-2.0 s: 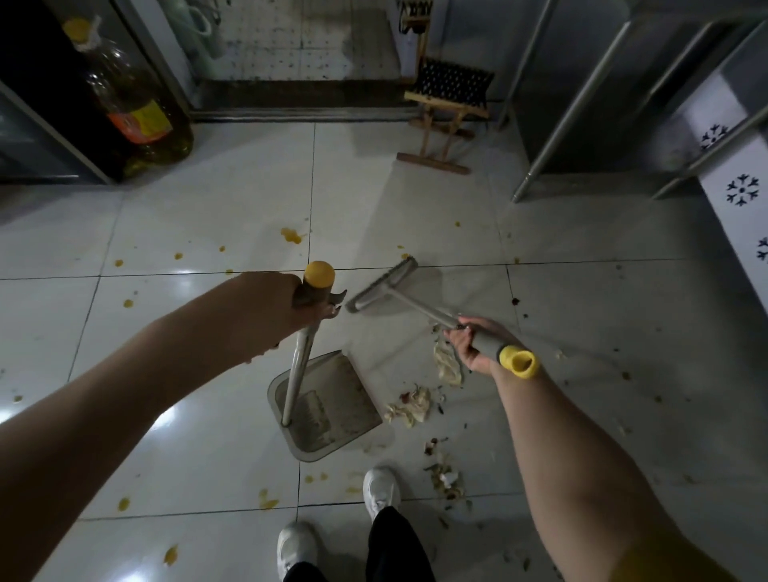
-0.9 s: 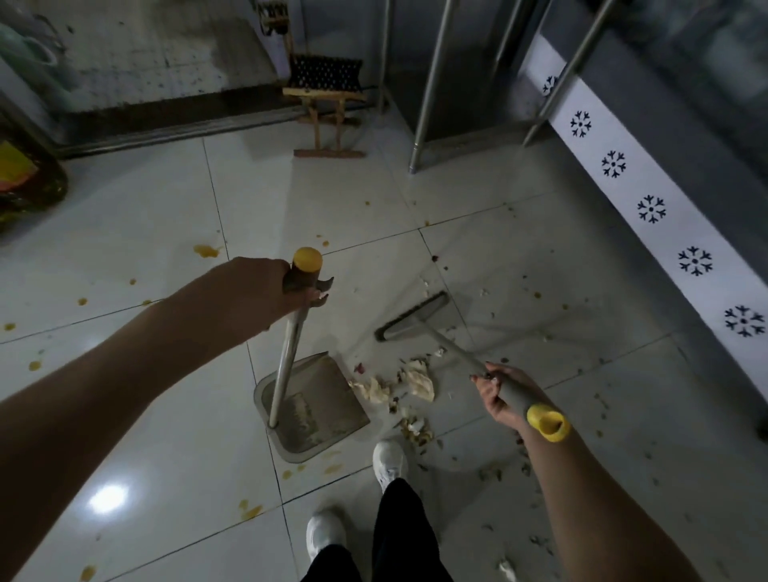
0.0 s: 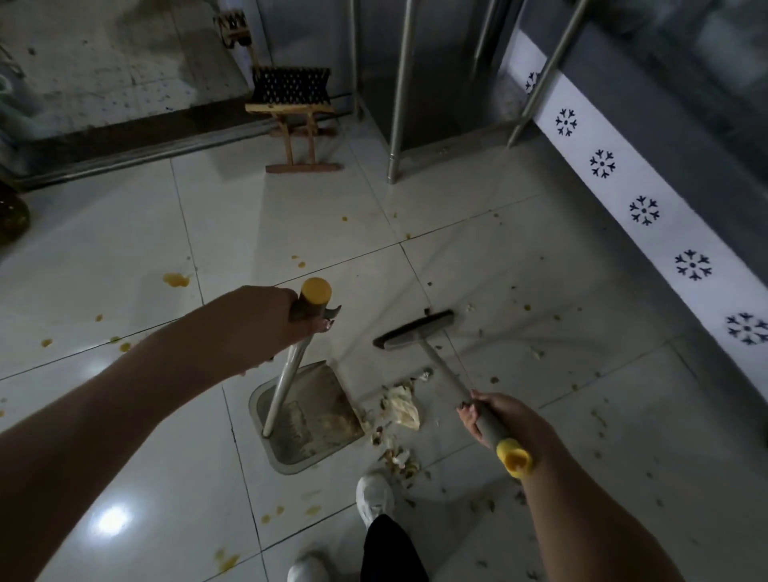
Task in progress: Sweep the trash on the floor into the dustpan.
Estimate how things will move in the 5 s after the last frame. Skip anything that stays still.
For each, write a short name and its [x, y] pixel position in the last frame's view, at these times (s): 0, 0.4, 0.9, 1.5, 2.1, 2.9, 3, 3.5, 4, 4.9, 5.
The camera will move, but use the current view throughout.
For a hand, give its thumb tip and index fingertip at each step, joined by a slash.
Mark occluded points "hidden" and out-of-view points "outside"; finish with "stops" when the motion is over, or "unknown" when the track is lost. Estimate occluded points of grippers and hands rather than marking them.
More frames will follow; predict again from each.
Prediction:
gray long-handled dustpan with yellow cap: [305, 410] [292, 469] [283, 413] [242, 487] [311, 504] [490, 406] [485, 429] [480, 533] [614, 488] outside outside
gray broom with yellow handle tip: [449, 374] [460, 416] [360, 329] [418, 419] [486, 419] [541, 376] [543, 403] [568, 511] [672, 439] [621, 553] [630, 566]
pile of crumpled tissues and food scraps: [396, 420] [396, 420] [396, 420] [394, 431] [408, 424] [408, 424] [408, 424] [434, 451] [621, 514] outside outside
left hand: [327, 317]/[299, 329] [308, 346]/[278, 357] [286, 308]/[261, 326] [275, 367]/[242, 383] [325, 363]/[292, 377] [501, 308]/[479, 316] [510, 324]/[481, 332] [559, 396]/[516, 397] [645, 362]/[612, 367] [622, 492]/[583, 498] [612, 512]/[575, 522]
right hand: [467, 394]/[457, 405] [475, 437]/[480, 455] [370, 343]/[378, 354] [438, 435]/[440, 446] [502, 430]/[502, 451] [546, 387]/[545, 398] [549, 417]/[548, 429] [593, 546]/[588, 557] [681, 466]/[678, 473] outside outside

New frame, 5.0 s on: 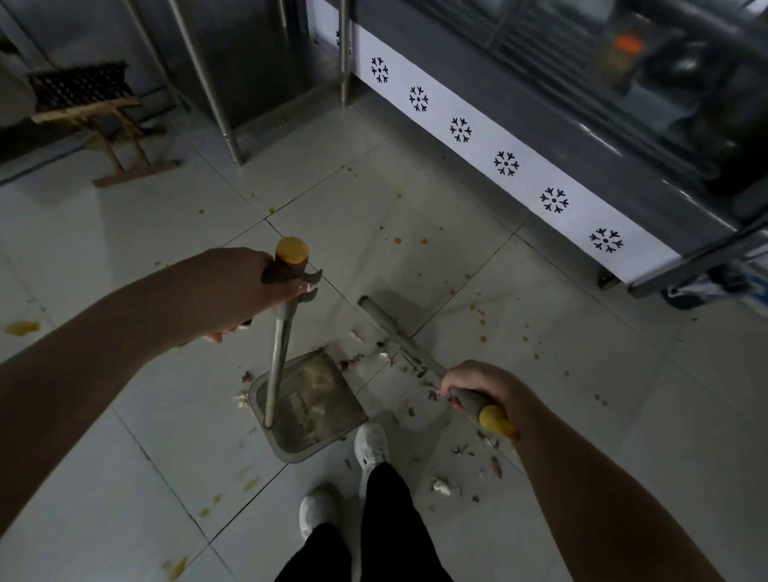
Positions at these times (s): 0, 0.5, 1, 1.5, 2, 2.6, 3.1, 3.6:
gray long-handled dustpan with yellow cap: [305, 398] [349, 462] outside outside outside outside outside outside
gray broom with yellow handle tip: [426, 364] [464, 390] [460, 443] [462, 509] [493, 532] [539, 532] [597, 568] outside
pile of crumpled tissues and food scraps: [330, 378] [357, 409] [335, 402] [352, 393] stops
left hand: [304, 284]/[278, 300] [332, 355]/[308, 371] [348, 460]/[323, 472] outside outside outside outside outside
right hand: [445, 393]/[452, 402] [466, 411]/[467, 416] [470, 460]/[462, 462] [468, 533]/[460, 532] [508, 547]/[510, 574] [532, 547]/[538, 563] [615, 577]/outside outside

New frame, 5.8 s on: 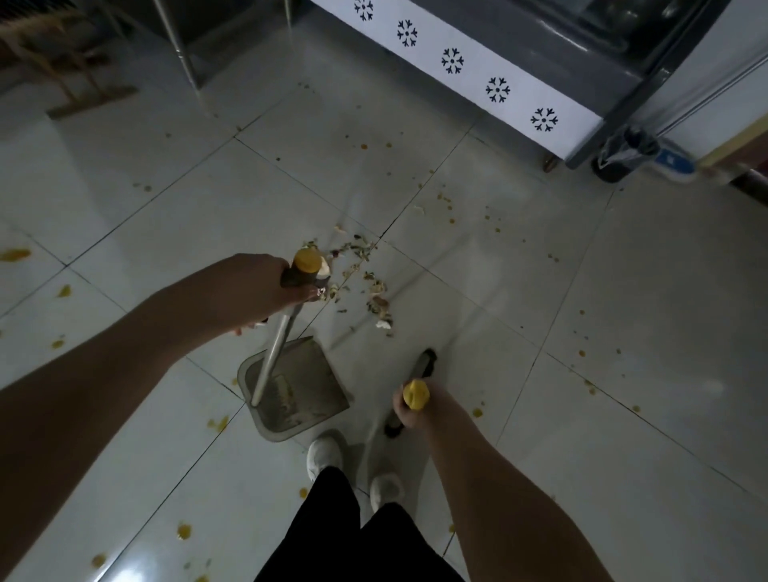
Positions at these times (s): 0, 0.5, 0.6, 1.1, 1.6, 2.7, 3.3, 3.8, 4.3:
gray long-handled dustpan with yellow cap: [290, 383] [312, 369] [317, 365] [319, 351] [293, 336] [451, 187] [484, 152] [487, 186] [474, 244]
gray broom with yellow handle tip: hidden hidden hidden [431, 310] [388, 294] [471, 170] [466, 158] [445, 166] [422, 185]
pile of crumpled tissues and food scraps: [348, 274] [348, 274] [348, 274] [357, 273] [327, 261] [364, 234] stops
left hand: [317, 288]/[289, 303] [324, 279]/[301, 293] [329, 274]/[308, 285] [326, 263]/[303, 273] [304, 247]/[278, 263] [422, 136]/[408, 150] [450, 111]/[443, 133] [438, 143]/[440, 171] [408, 190]/[402, 235]

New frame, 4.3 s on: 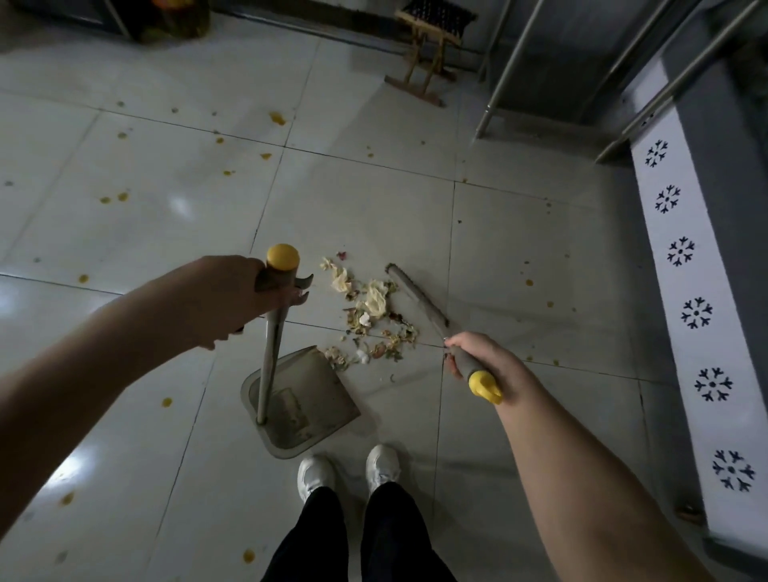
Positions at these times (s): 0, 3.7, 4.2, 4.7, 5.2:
gray long-handled dustpan with yellow cap: [296, 396] [307, 329] [294, 375] [298, 415] [327, 419]
gray broom with yellow handle tip: [440, 332] [453, 257] [433, 311] [453, 337] [451, 351]
pile of crumpled tissues and food scraps: [372, 314] [372, 314] [370, 333] [379, 351] [379, 351]
left hand: [301, 284]/[262, 307] [291, 242]/[268, 268] [286, 279]/[264, 307] [282, 320]/[252, 350] [291, 318]/[264, 345]
right hand: [447, 346]/[448, 349] [472, 264]/[476, 266] [453, 316]/[461, 317] [462, 353]/[466, 362] [453, 364]/[455, 374]

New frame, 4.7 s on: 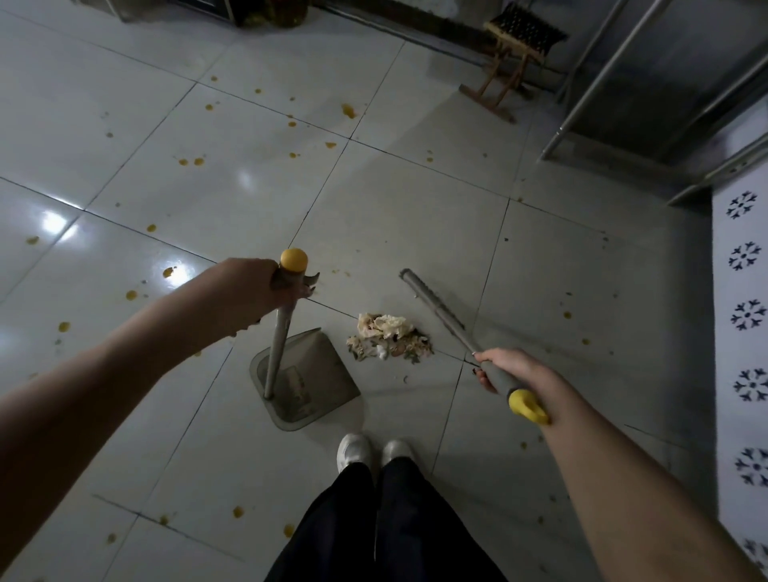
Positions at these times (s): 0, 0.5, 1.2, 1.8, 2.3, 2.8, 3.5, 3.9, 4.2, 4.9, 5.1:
gray long-handled dustpan with yellow cap: [301, 373] [328, 385] [285, 368] [260, 364] [255, 374] [257, 388] [244, 384] [238, 379] stops
gray broom with yellow handle tip: [468, 343] [464, 357] [414, 379] [391, 380] [358, 399] [384, 378] [357, 366] [363, 355] [334, 378] [372, 359] [351, 370]
pile of crumpled tissues and food scraps: [389, 337] [389, 337] [362, 341] [345, 340] [287, 359] [278, 374] [261, 378] [258, 369] stops
left hand: [305, 284]/[273, 305] [313, 284]/[285, 304] [287, 277]/[257, 298] [282, 268]/[248, 285] [292, 276]/[259, 293] [283, 295]/[254, 309] [262, 298]/[234, 311] [259, 309]/[217, 329] [265, 309]/[218, 328] [271, 325]/[227, 340] [260, 327]/[211, 341]
right hand: [475, 361]/[476, 370] [464, 371]/[464, 380] [424, 387]/[425, 403] [394, 395]/[392, 404] [365, 403]/[369, 421] [402, 380]/[403, 403] [374, 364]/[376, 376] [369, 358]/[370, 371] [339, 380]/[340, 395] [379, 359]/[379, 375] [353, 375]/[354, 386]

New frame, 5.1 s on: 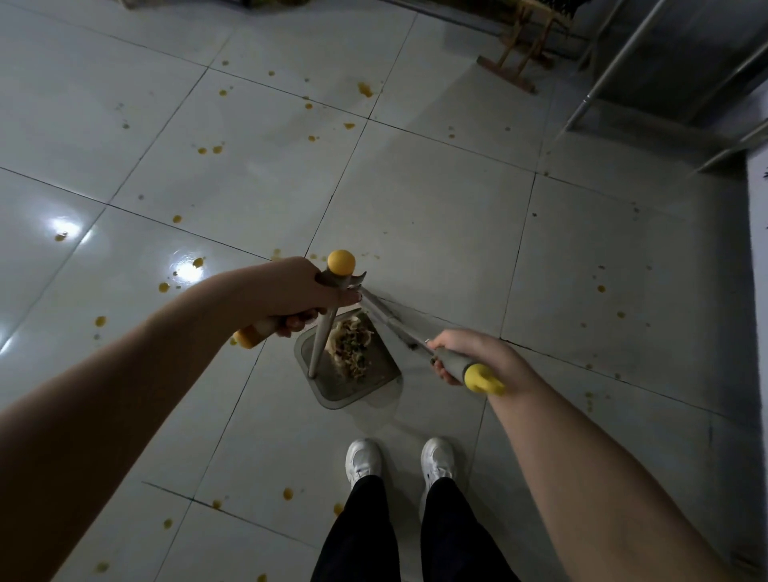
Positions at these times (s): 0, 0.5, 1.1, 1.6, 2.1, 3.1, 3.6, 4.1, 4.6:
gray long-handled dustpan with yellow cap: [344, 354] [343, 364] [297, 393] [275, 376] [266, 384] [256, 400] [255, 403] [256, 405] [249, 439]
gray broom with yellow handle tip: [426, 344] [443, 327] [417, 306] [384, 340] [389, 322] [381, 333] [383, 342] [409, 340] [444, 386]
pile of crumpled tissues and food scraps: [352, 346] [345, 359] [300, 385] [277, 369] [269, 379] [258, 407] [257, 413] [259, 416] [249, 451]
left hand: [362, 298]/[317, 313] [337, 306]/[301, 320] [263, 293]/[233, 323] [250, 293]/[220, 320] [255, 300]/[232, 325] [242, 314]/[225, 338] [243, 315]/[224, 339] [252, 319]/[231, 341] [269, 353]/[235, 370]
right hand: [426, 350]/[432, 360] [457, 321]/[472, 334] [426, 307]/[434, 319] [390, 349]/[397, 359] [406, 316]/[419, 327] [394, 331]/[403, 341] [404, 333]/[417, 345] [424, 331]/[436, 344] [449, 386]/[450, 395]

